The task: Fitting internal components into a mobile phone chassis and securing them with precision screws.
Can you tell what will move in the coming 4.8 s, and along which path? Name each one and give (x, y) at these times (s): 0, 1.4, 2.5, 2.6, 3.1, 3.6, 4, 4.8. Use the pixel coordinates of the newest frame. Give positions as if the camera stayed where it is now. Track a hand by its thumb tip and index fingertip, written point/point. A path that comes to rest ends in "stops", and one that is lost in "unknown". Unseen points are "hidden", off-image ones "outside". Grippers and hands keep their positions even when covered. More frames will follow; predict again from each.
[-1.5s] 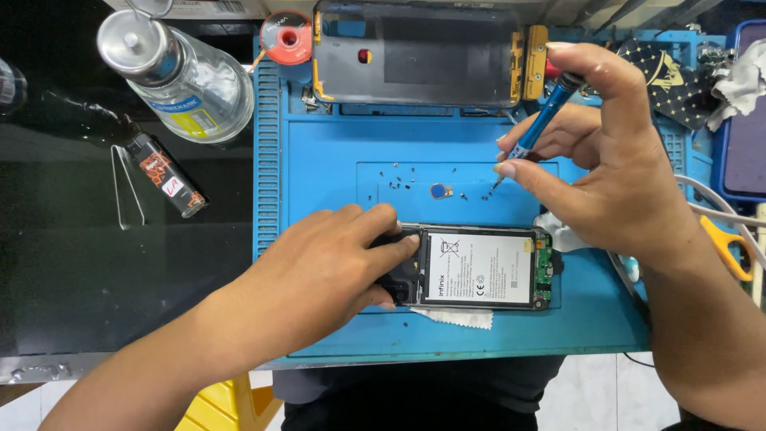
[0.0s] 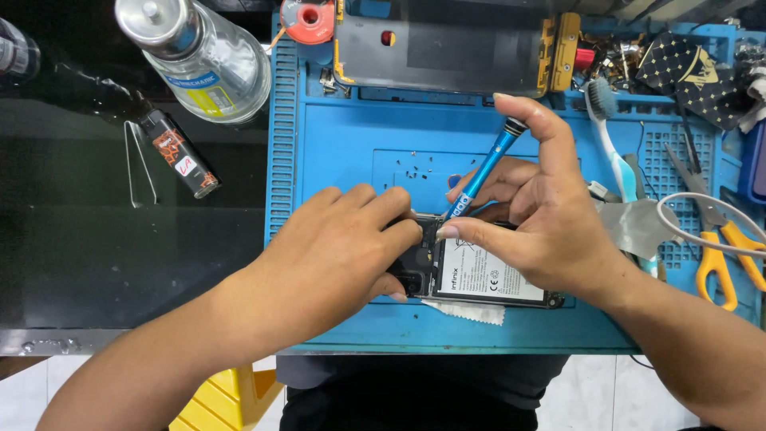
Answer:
blue precision screwdriver: (480, 176) (448, 250) (444, 245) (450, 242) (627, 121) (638, 95) (683, 57) (477, 188)
left hand: (399, 295)/(402, 241) (396, 295)/(393, 241) (398, 293)/(393, 240) (398, 295)/(392, 239) (391, 301)/(408, 230) stops
right hand: (447, 238)/(495, 107) (424, 271)/(454, 232) (432, 267)/(447, 228) (436, 263)/(454, 218) (555, 141)/(585, 120) (566, 111)/(607, 90) (616, 85)/(627, 71) (477, 188)/(460, 161)

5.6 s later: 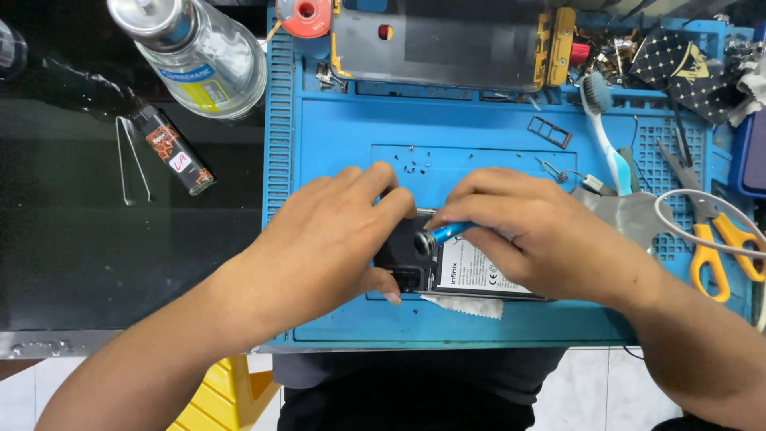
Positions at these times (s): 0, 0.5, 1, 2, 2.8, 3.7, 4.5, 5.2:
blue precision screwdriver: (461, 227) (426, 252) (440, 253) (467, 279) (477, 275) (468, 289) (472, 285) (464, 292)
left hand: (394, 300)/(396, 217) (395, 302)/(394, 219) (392, 302)/(388, 223) (393, 300)/(389, 221) (371, 304)/(424, 255) (341, 249)/(425, 258) stops
right hand: (465, 227)/(433, 225) (434, 249)/(412, 240) (454, 239)/(417, 225) (448, 263)/(426, 236) (485, 245)/(433, 238) (457, 249)/(431, 234) (463, 241)/(431, 231) (458, 247)/(429, 231)

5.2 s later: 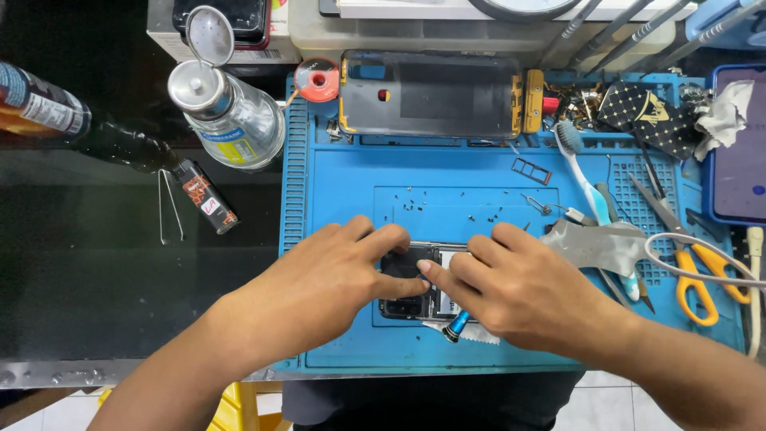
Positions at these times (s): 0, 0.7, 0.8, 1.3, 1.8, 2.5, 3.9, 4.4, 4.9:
blue precision screwdriver: (462, 318) (475, 303) (475, 305) (473, 308) (468, 310) (484, 299) (644, 156) (662, 146) (536, 145)
left hand: (349, 278)/(424, 286) (344, 279)/(424, 288) (348, 279)/(426, 286) (346, 281)/(423, 289) (353, 285)/(424, 285) (348, 280)/(417, 276) (397, 277)/(413, 274) (380, 240)/(419, 224) (383, 192)/(398, 174)
right hand: (455, 277)/(428, 263) (463, 261)/(436, 257) (462, 260)/(434, 259) (461, 264)/(435, 262) (462, 268)/(431, 262) (469, 250)/(435, 243) (593, 122)/(598, 83) (729, 129)/(590, 116) (482, 172)/(560, 69)

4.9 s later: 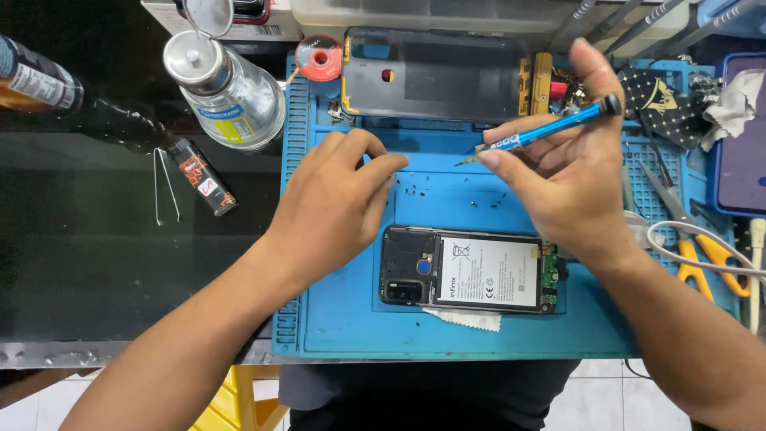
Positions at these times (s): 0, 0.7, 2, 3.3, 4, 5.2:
blue precision screwdriver: (542, 131) (498, 139) (481, 195) (449, 215) (490, 163) (489, 148)
left hand: (384, 178)/(400, 159) (383, 173)/(395, 158) (393, 276)/(398, 232) (391, 278)/(419, 241) (388, 279)/(421, 239) (382, 223)/(386, 216)
right hand: (486, 159)/(570, 52) (466, 160)/(523, 85) (453, 226)/(484, 165) (428, 239)/(438, 194) (454, 193)/(506, 108) (452, 177)/(509, 89)

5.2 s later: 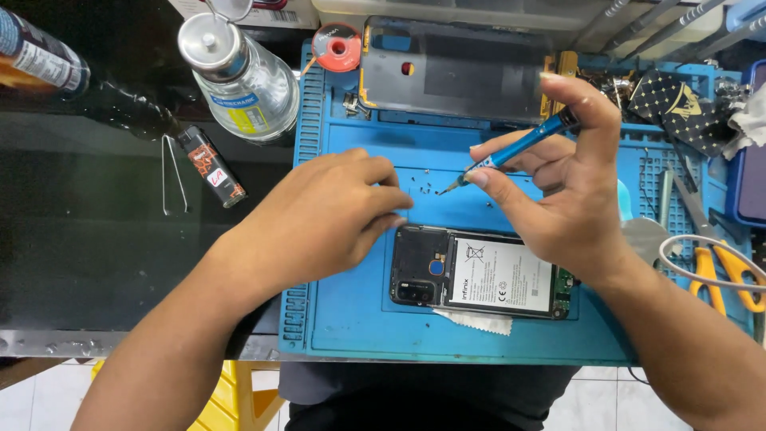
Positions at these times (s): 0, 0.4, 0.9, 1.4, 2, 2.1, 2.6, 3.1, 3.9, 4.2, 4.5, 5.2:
blue precision screwdriver: (515, 148) (487, 172) (485, 173) (451, 223) (445, 208) (442, 205) (434, 210) (434, 210) (435, 204) (435, 205) (435, 211) (432, 212)
tiny screw: (438, 194) (421, 227) (422, 228) hidden hidden hidden hidden hidden hidden hidden hidden hidden
left hand: (397, 221)/(401, 214) (396, 208)/(389, 197) (398, 207)/(386, 200) (397, 208)/(389, 200) (406, 260)/(372, 230) (406, 259)/(369, 230) (407, 259)/(371, 234) (413, 252)/(370, 236) (412, 253)/(372, 235) (411, 252)/(373, 234) (412, 252)/(371, 234) (412, 252)/(368, 238)
right hand: (473, 177)/(542, 89) (456, 202)/(502, 115) (454, 205)/(495, 118) (439, 244)/(445, 209) (429, 235)/(429, 190) (435, 238)/(429, 182) (426, 238)/(412, 197) (427, 231)/(413, 202) (426, 233)/(415, 193) (425, 232)/(412, 191) (418, 236)/(415, 196) (427, 231)/(410, 197)

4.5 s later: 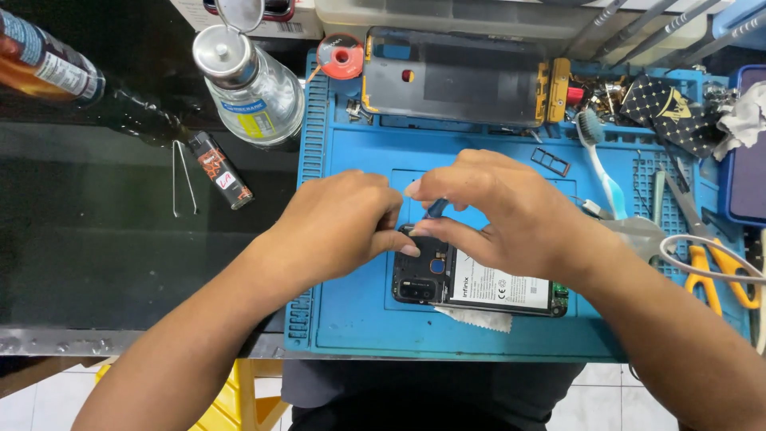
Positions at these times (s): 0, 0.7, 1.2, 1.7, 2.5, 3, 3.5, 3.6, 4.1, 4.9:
blue precision screwdriver: (438, 207) (435, 208) (436, 207) (435, 212) (518, 122) (508, 128) (493, 141) (497, 137) (465, 167) (464, 166)
tiny screw: hidden hidden hidden hidden hidden hidden (434, 183) (430, 187) (410, 223) (407, 224)
left hand: (415, 251)/(375, 233) (415, 251)/(372, 238) (415, 249)/(376, 235) (414, 251)/(375, 235) (382, 172)/(410, 165) (384, 176)/(416, 168) (378, 172)/(413, 154) (390, 173)/(418, 156) (375, 164)/(407, 149) (375, 165)/(407, 149)
right hand: (422, 232)/(419, 192) (430, 228)/(414, 194) (424, 238)/(415, 191) (427, 229)/(416, 199) (479, 146)/(550, 62) (472, 154)/(536, 71) (464, 167)/(513, 83) (467, 159)/(524, 70) (433, 193)/(470, 113) (431, 195)/(469, 116)

